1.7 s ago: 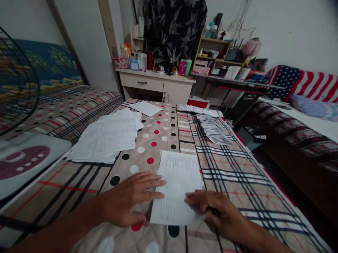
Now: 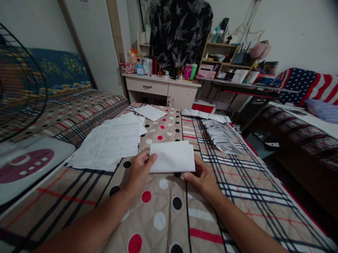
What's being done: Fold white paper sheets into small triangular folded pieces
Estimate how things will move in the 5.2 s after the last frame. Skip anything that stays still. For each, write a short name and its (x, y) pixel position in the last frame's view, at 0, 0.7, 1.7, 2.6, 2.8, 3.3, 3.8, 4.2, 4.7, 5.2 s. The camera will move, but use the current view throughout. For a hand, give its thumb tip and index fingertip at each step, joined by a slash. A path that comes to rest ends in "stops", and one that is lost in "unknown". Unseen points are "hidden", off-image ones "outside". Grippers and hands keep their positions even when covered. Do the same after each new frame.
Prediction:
white paper sheet: (172, 157) (172, 161) (175, 166) (176, 167) (176, 167) stops
left hand: (157, 155)/(157, 155) (163, 158)/(161, 155) (161, 159)/(159, 160) (161, 160)/(157, 163) (161, 160)/(157, 164) (161, 158)/(157, 164) (160, 158)/(156, 163) (160, 158)/(155, 163) (159, 158)/(153, 162) (159, 156)/(149, 151)
right hand: (183, 173)/(183, 157) (183, 166)/(182, 170) (192, 161)/(197, 164) (196, 157)/(199, 164) (197, 157)/(200, 165) (196, 158)/(199, 164) (195, 158)/(198, 165) stops

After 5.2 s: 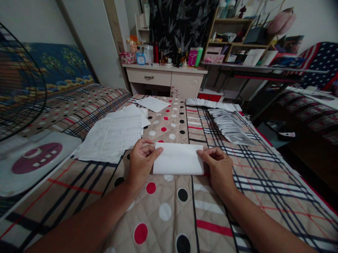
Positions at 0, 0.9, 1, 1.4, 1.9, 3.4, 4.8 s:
white paper sheet: (178, 159) (176, 162) (176, 163) (177, 163) (176, 162) (176, 165) (170, 158)
left hand: (162, 148)/(152, 143) (162, 153)/(163, 144) (164, 154)/(167, 153) (164, 170)/(169, 156) (166, 164)/(166, 157) (166, 202)/(171, 168) (166, 151)/(163, 150)
right hand: (199, 151)/(206, 154) (194, 156)/(195, 152) (194, 156)/(195, 153) (193, 155)/(195, 154) (118, 215)/(142, 159) (133, 200)/(152, 158) (189, 173)/(182, 156)

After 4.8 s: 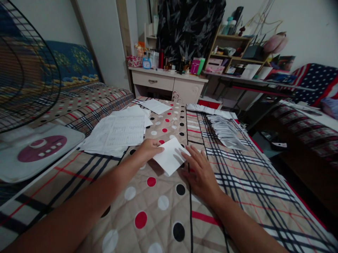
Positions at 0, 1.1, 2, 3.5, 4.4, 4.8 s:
white paper sheet: (170, 156) (175, 162) (175, 153) stops
left hand: (166, 149)/(164, 149) (165, 170)/(172, 168) (170, 155)/(165, 153) (169, 148)/(167, 151) (167, 146)/(165, 147) (166, 146)/(164, 148)
right hand: (186, 170)/(181, 154) (190, 174)/(177, 167) (184, 155)/(188, 157) (190, 150)/(192, 154) stops

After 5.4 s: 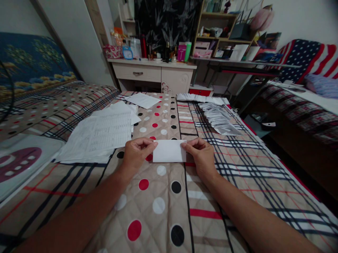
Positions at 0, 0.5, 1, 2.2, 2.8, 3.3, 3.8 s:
white paper sheet: (170, 151) (169, 153) (169, 154) (168, 155) (168, 156) (168, 155) (163, 139)
left hand: (157, 143)/(155, 145) (157, 143)/(154, 147) (157, 148)/(158, 147) (161, 154)/(163, 150) (166, 164)/(169, 150) (164, 155)/(163, 146) (167, 147)/(161, 140)
right hand: (182, 144)/(189, 147) (182, 144)/(189, 147) (181, 149)/(181, 148) (117, 198)/(145, 148) (164, 194)/(175, 157) (170, 179)/(180, 149) (166, 140)/(167, 142)

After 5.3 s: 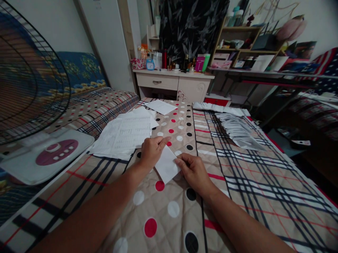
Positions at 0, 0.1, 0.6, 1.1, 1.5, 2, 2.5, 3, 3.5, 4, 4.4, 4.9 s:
white paper sheet: (167, 164) (168, 164) (175, 149) (176, 152) (175, 170) (182, 150) (180, 141) (183, 146) (183, 144) (183, 147) (183, 150) (179, 163)
left hand: (169, 138)/(160, 149) (169, 139)/(161, 149) (162, 132)/(161, 139) (175, 141)/(172, 141) (180, 147)/(172, 157) (182, 153)/(177, 151) (177, 145)/(172, 152) (180, 150)/(176, 158) (175, 144)/(168, 158) (174, 147)/(170, 154) (175, 149)/(170, 157) (173, 145)/(170, 153)
right hand: (175, 159)/(179, 169) (176, 159)/(181, 170) (186, 150)/(187, 160) (183, 153)/(185, 162) (183, 152)/(184, 155) (195, 145)/(195, 148) (187, 148)/(193, 149) (187, 148)/(188, 159) (192, 146)/(196, 158) (200, 143)/(197, 160) (197, 144)/(195, 152) (190, 149)/(194, 160)

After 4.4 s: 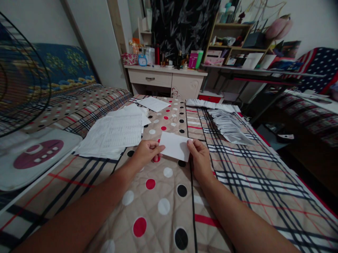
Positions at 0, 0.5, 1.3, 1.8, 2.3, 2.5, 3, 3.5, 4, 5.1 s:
white paper sheet: (175, 146) (170, 160) (168, 152) (174, 140) (172, 148) (170, 149) (171, 149) (171, 149) (171, 148) (172, 145)
left hand: (166, 146)/(162, 155) (165, 142)/(162, 150) (160, 140)/(159, 141) (169, 154)/(180, 147) (168, 160)/(171, 163) (168, 163)/(173, 166) (168, 164)/(173, 166) (168, 163)/(173, 165) (172, 164)/(173, 164) (173, 159)/(174, 161)
right hand: (189, 141)/(186, 148) (181, 145)/(185, 156) (179, 149)/(180, 152) (183, 147)/(184, 151) (189, 149)/(190, 141) (186, 151)/(185, 148) (183, 156)/(185, 156) stops

